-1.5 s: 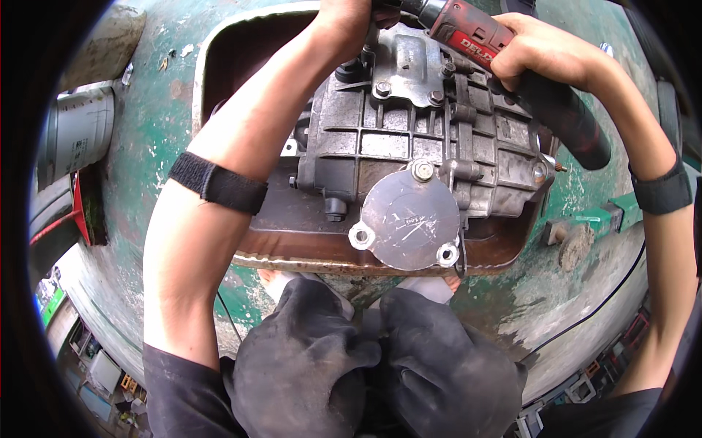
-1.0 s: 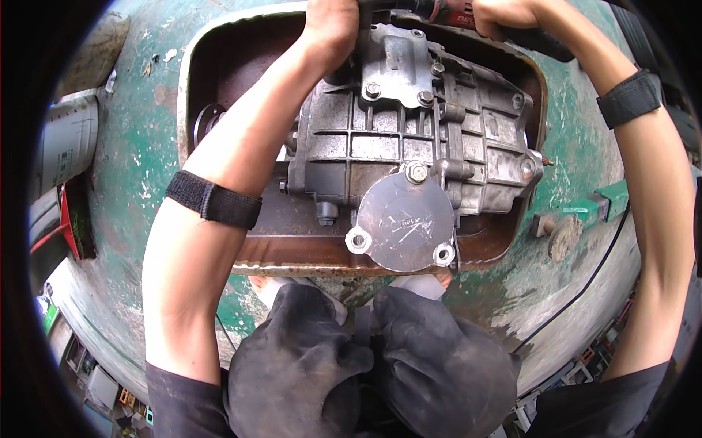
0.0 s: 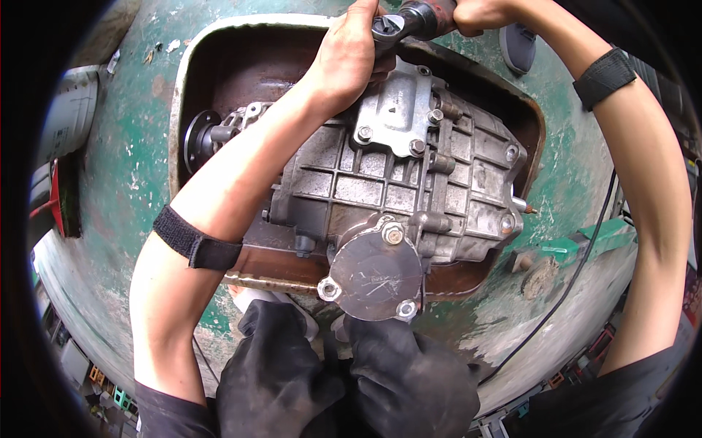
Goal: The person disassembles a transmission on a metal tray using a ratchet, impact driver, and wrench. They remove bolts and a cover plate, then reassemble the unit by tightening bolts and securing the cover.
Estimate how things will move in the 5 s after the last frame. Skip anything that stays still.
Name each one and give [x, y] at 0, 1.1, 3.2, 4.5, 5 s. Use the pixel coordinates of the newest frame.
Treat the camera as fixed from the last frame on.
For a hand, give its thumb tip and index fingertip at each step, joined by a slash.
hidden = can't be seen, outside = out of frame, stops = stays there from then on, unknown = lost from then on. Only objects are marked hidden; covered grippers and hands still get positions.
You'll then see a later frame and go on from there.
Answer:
red and black cordless ratchet: [444, 13] [553, 165] [591, 138] [547, 199] [542, 205]
left hand: outside/[384, 25] [473, 38]/[487, 59] [542, 69]/[515, 39] [390, 73]/[391, 64] [395, 76]/[394, 59]
right hand: [466, 25]/[430, 14] [552, 185]/[535, 146] [575, 133]/[569, 71] [551, 180]/[550, 182] [544, 187]/[543, 187]

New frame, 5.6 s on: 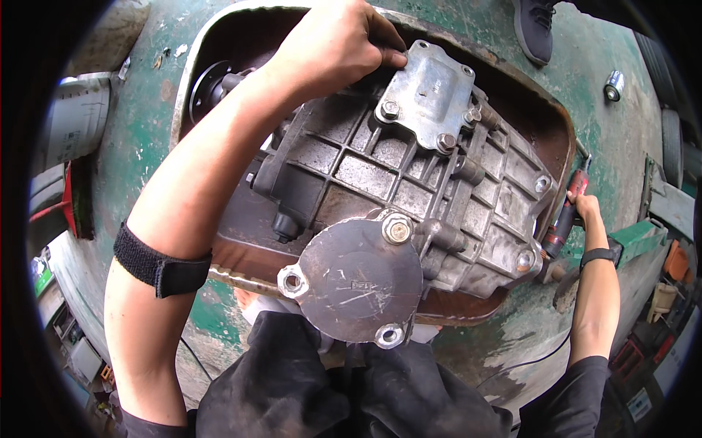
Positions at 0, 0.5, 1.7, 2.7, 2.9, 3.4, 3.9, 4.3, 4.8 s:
red and black cordless ratchet: [568, 208] [573, 204] [562, 202] [554, 201] [554, 197] [561, 194] [570, 201] stops
left hand: [404, 60]/[398, 51] [402, 57]/[398, 45] [374, 121]/[388, 95] [416, 136]/[409, 130] [425, 141]/[415, 138] [456, 138]/[443, 135] [270, 69]/[259, 48] [208, 220]/[201, 200] [224, 102]/[211, 93]
right hand: [567, 193]/[574, 203] [569, 190]/[574, 202] [560, 191]/[570, 197] [554, 192]/[562, 197] [555, 191]/[561, 196] [558, 186]/[568, 192] [589, 187]/[592, 182] [586, 200]/[586, 191] [569, 251]/[572, 243]

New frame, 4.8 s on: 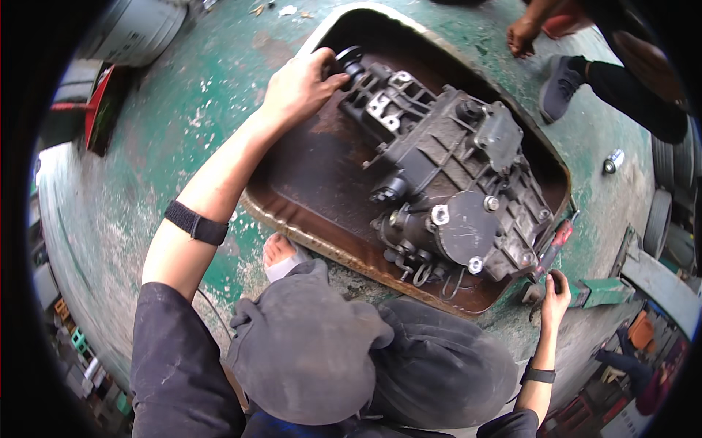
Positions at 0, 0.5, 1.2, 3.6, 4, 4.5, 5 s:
left hand: [346, 78]/[331, 64] [305, 68]/[294, 61] [232, 77]/[225, 77] [472, 107]/[474, 99] [467, 105]/[470, 98] stops
right hand: [549, 276]/[551, 271] [536, 273]/[541, 266] [530, 246]/[533, 239] [531, 250]/[535, 247] stops

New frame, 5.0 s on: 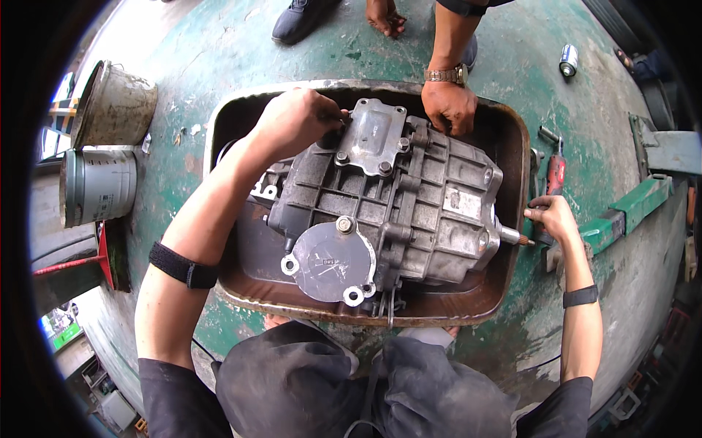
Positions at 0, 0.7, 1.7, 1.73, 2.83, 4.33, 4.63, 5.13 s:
left hand: [333, 122]/[335, 117] [342, 111]/[355, 107] [395, 102]/[395, 100] [396, 100]/[396, 100] [409, 114]/[401, 116] [321, 122]/[326, 121] [317, 123]/[325, 119] [326, 117]/[324, 118]
right hand: [526, 213]/[533, 206] [516, 217]/[523, 210] [535, 202]/[544, 188] [536, 203]/[545, 189] [457, 136]/[466, 131] [522, 204]/[551, 193] [518, 205]/[552, 193] [518, 203]/[546, 190]

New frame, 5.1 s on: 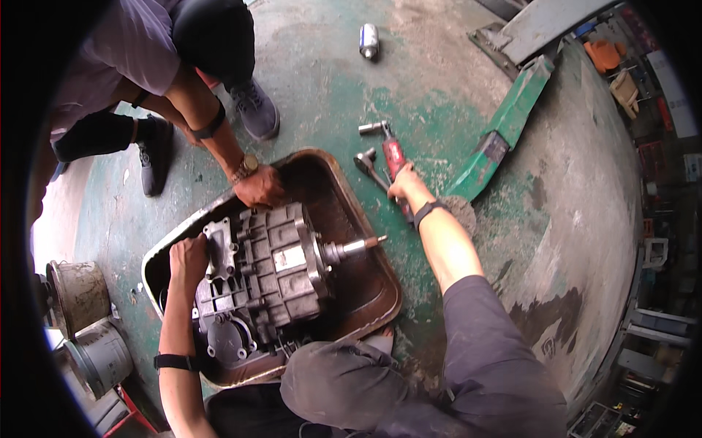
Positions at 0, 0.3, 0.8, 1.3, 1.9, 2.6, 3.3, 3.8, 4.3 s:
red and black cordless ratchet: [397, 166] [396, 166] [404, 181] stops
left hand: [200, 245]/[200, 245] [192, 241]/[192, 240] [177, 246]/[175, 238] [183, 311]/[178, 304] [183, 318]/[176, 307] [184, 305]/[175, 302] [175, 303]/[168, 303] [168, 306]/[164, 303] [160, 306]/[158, 303]
right hand: [388, 197]/[410, 167] [386, 191]/[407, 158] [393, 187]/[406, 183] [410, 172]/[421, 155] [402, 175]/[403, 164] [390, 203]/[395, 188] [359, 287]/[359, 276] [337, 279]/[338, 266] [336, 280]/[332, 270]

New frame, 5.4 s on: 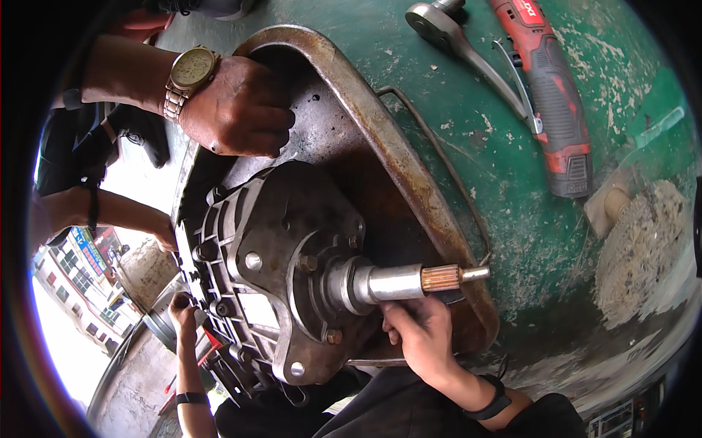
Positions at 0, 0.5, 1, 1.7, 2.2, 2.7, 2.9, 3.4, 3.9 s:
left hand: [194, 303]/[190, 298] [195, 298]/[192, 301] [200, 291]/[195, 291] [196, 301]/[198, 294] [205, 277]/[197, 268] [206, 277]/[198, 267] [204, 279]/[196, 268] [205, 280]/[196, 268] [206, 275]/[202, 264]
right hand: [383, 302]/[381, 295] [395, 278]/[381, 257] [390, 292]/[399, 290] [370, 275]/[387, 258] [378, 181]/[399, 185] [391, 173]/[392, 174] [389, 174]/[393, 172] [392, 170]/[400, 161] [368, 190]/[382, 185]

